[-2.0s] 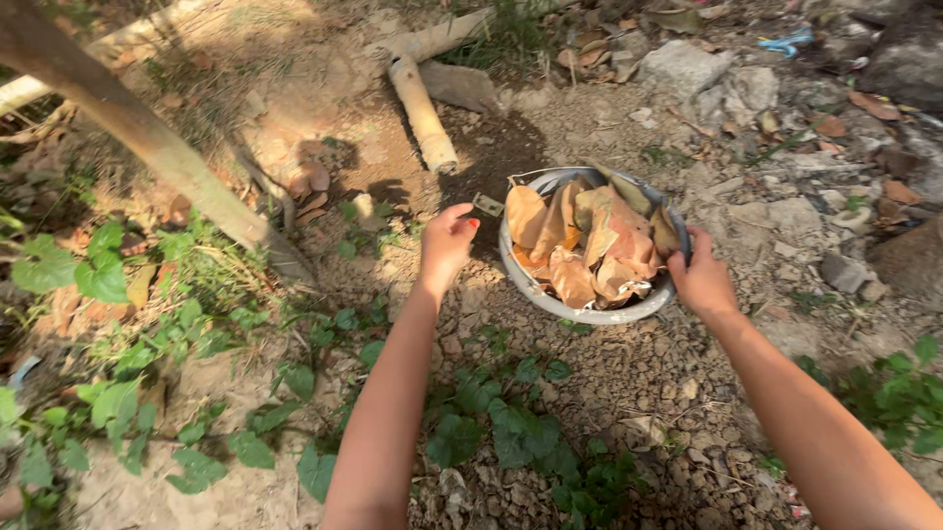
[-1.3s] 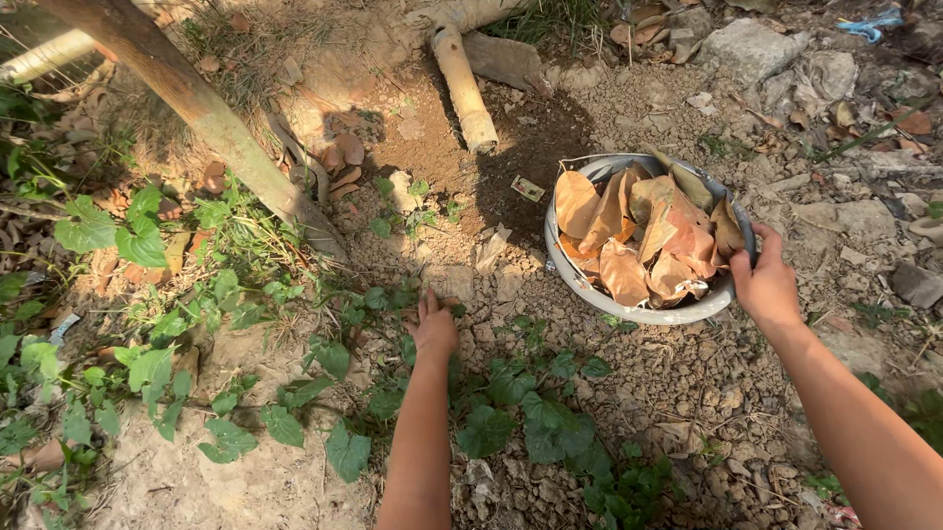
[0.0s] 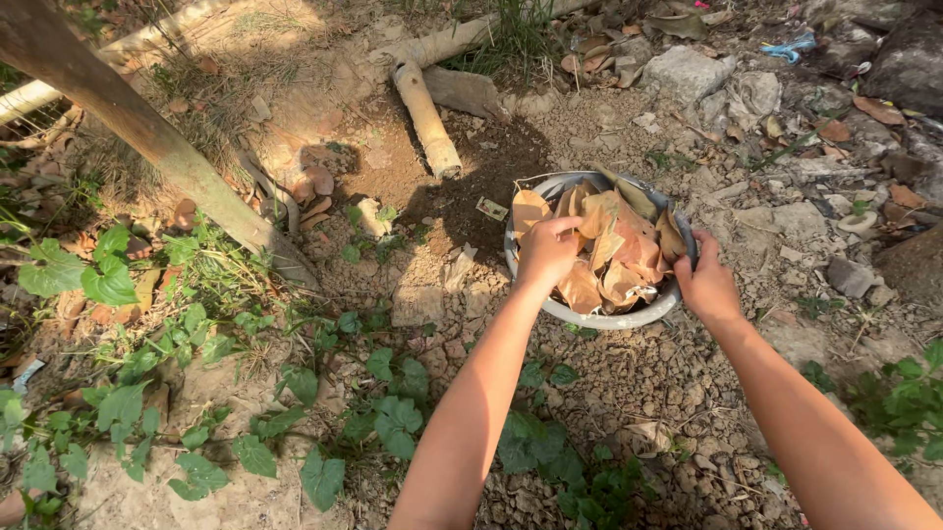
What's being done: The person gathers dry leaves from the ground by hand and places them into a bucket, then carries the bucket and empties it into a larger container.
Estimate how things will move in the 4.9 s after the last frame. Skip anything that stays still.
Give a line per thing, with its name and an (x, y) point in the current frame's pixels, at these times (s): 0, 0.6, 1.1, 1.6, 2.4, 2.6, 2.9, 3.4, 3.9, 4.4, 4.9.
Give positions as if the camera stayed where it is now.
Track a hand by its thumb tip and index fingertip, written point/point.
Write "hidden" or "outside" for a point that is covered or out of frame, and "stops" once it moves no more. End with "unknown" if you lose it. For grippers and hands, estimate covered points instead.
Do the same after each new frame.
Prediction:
small pale yellow leaf: hidden hidden (379, 313) (371, 305) (598, 238) (599, 241) (570, 221) stops
left hand: (568, 238)/(576, 219) (403, 326)/(390, 301) (381, 342)/(381, 340) (383, 330)/(380, 323) (580, 242)/(592, 234) (583, 248)/(589, 239) (557, 243)/(565, 239) (350, 270)/(349, 272) (334, 361)/(329, 359) stops

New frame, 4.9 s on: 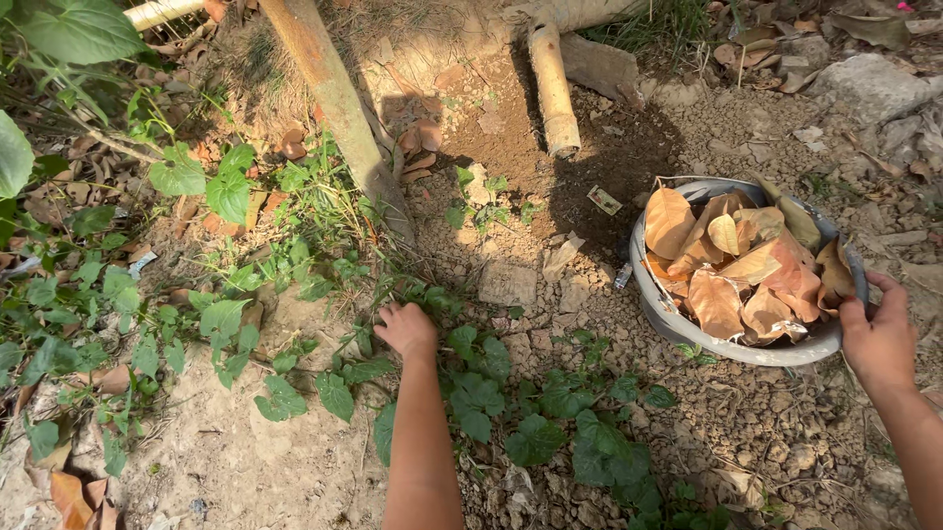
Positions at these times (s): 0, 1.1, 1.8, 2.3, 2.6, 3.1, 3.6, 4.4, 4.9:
orange-brown dry leaf: hidden (426, 337) (542, 299) (654, 261) (721, 285) (693, 293) stops
left hand: (416, 321)/(414, 318) (409, 312)/(399, 306) (423, 311)/(424, 310) (659, 249)/(656, 239) (734, 264)/(732, 255) (486, 265)/(486, 261) (466, 314)/(467, 309) (460, 310)/(465, 299) (477, 303)/(480, 296)

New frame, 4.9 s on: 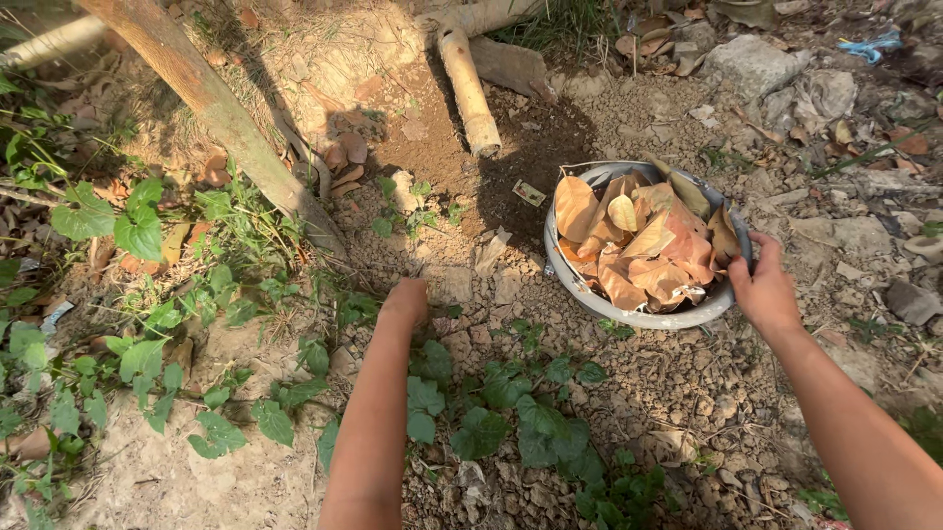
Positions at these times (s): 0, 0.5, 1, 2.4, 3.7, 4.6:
small dry leaf piece: (423, 306) (567, 229) hidden hidden hidden hidden
left hand: (415, 305)/(417, 298) (573, 227)/(571, 227) (544, 216)/(544, 208) (353, 304)/(352, 311) (354, 293)/(353, 303) (621, 219)/(619, 213)

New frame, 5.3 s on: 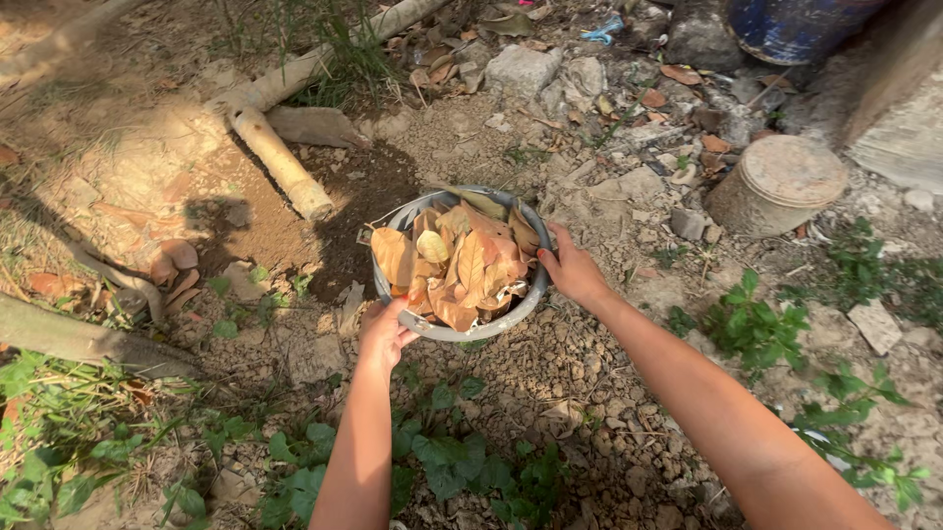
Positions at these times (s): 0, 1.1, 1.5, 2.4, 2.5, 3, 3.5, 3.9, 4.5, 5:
grey plastic bucket: (460, 264) (377, 233) (394, 206) (476, 135) (479, 138) (475, 124) (466, 131) (472, 121) (480, 96) (480, 93)
small pale yellow leaf: (432, 246) (350, 206) (367, 184) (455, 130) (459, 134) (458, 122) (445, 134) (450, 128) (464, 103) (470, 98)
long tan dry leaf: (470, 262) (402, 232) (419, 196) (500, 107) (504, 110) (501, 91) (488, 103) (492, 99) (500, 72) (500, 72)
small orange dry leaf: hidden hidden hidden hidden hidden (545, 150) (552, 135) (559, 99) hidden hidden
left hand: (405, 295)/(404, 294) (316, 267)/(318, 272) (339, 252)/(341, 254) (447, 196)/(448, 209) (456, 197)/(456, 208) (464, 185)/(461, 195) (444, 193)/(443, 204) (443, 181)/(440, 189) (455, 152)/(445, 161) (435, 234)/(438, 235)
right hand: (541, 252)/(552, 225) (510, 229)/(501, 208) (542, 185)/(525, 174) (559, 162)/(552, 161) (556, 182)/(545, 181) (541, 202)/(514, 189) (566, 134)/(555, 126) (557, 64)/(550, 54) (531, 80)/(524, 56) (557, 113)/(561, 99)

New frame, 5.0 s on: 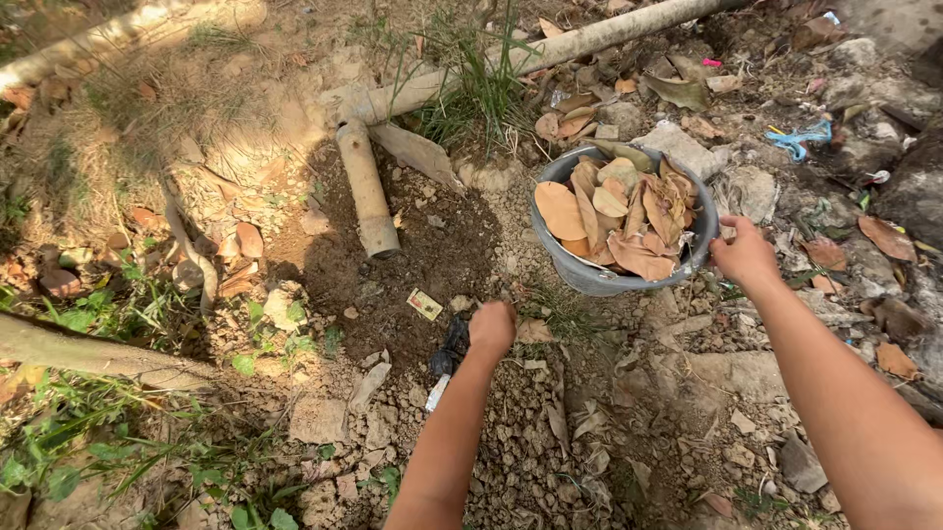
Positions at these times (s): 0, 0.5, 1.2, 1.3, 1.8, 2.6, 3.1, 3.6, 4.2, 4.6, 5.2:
pinkish-tan oval leaf: (533, 331) (529, 337) (607, 222) (605, 240) stops
round orange-tan leaf: hidden hidden hidden hidden hidden (489, 351) hidden hidden (470, 296) (485, 206) (621, 221)
left hand: (506, 324)/(510, 324) (518, 344)/(523, 334) (572, 211)/(571, 206) (576, 210)/(570, 204) (474, 335)/(472, 333) (478, 341)/(472, 333) (485, 340)/(472, 329) (481, 345)/(477, 332) (456, 293)/(452, 281) (465, 212)/(459, 208) (526, 202)/(518, 200)
right hand: (714, 242)/(727, 223) (701, 249)/(708, 230) (694, 249)/(701, 229) (694, 251)/(701, 231) (702, 251)/(710, 233) (706, 260)/(711, 240) (708, 257)/(713, 237) (708, 259)/(711, 240) (707, 250)/(713, 232) (699, 250)/(708, 232) (699, 254)/(704, 234)

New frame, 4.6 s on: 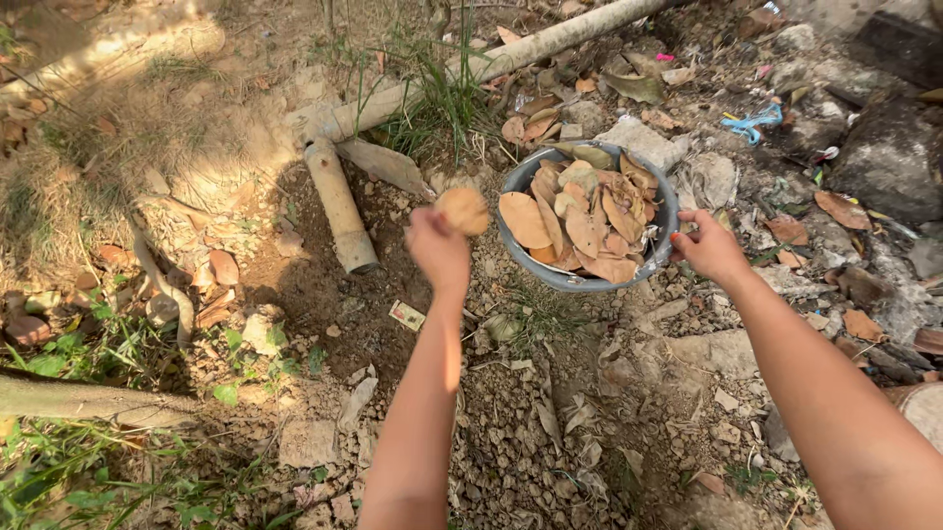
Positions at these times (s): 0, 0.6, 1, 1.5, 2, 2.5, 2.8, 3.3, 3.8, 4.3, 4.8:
grey plastic bucket: (586, 215) (586, 215) (586, 215) (586, 215) (586, 215) (586, 215) (586, 215) (583, 222) (595, 216) (570, 226) (587, 228)
pinkish-tan oval leaf: (582, 231) (582, 231) (582, 231) (582, 231) (582, 231) (582, 231) (582, 231) (576, 251) (590, 243) (575, 256) (606, 253)
round orange-tan leaf: (463, 211) (597, 215) (597, 215) (597, 215) (597, 215) (597, 215) (597, 215) (599, 227) (629, 218) (577, 236) (575, 238)
olive green leaf: (500, 327) (500, 327) (500, 327) (502, 322) (505, 316) (496, 201) (553, 188) (553, 191) (556, 185) (545, 195) (578, 195)
left hand: (444, 218)/(437, 215) (502, 203)/(494, 202) (482, 321)/(478, 311) (491, 334)/(489, 316) (492, 316)/(482, 314) (473, 211)/(474, 210) (556, 203)/(548, 205) (516, 249)/(517, 266) (565, 256)/(542, 262) (520, 273)/(506, 274) (534, 280)/(525, 292)
right hand: (675, 237)/(681, 219) (674, 241)/(678, 221) (678, 239)/(682, 217) (677, 245)/(681, 221) (678, 245)/(681, 221) (674, 239)/(677, 215) (672, 248)/(679, 224) (690, 244)/(686, 216) (733, 231)/(719, 209) (791, 146)/(776, 131) (725, 261)/(714, 257)

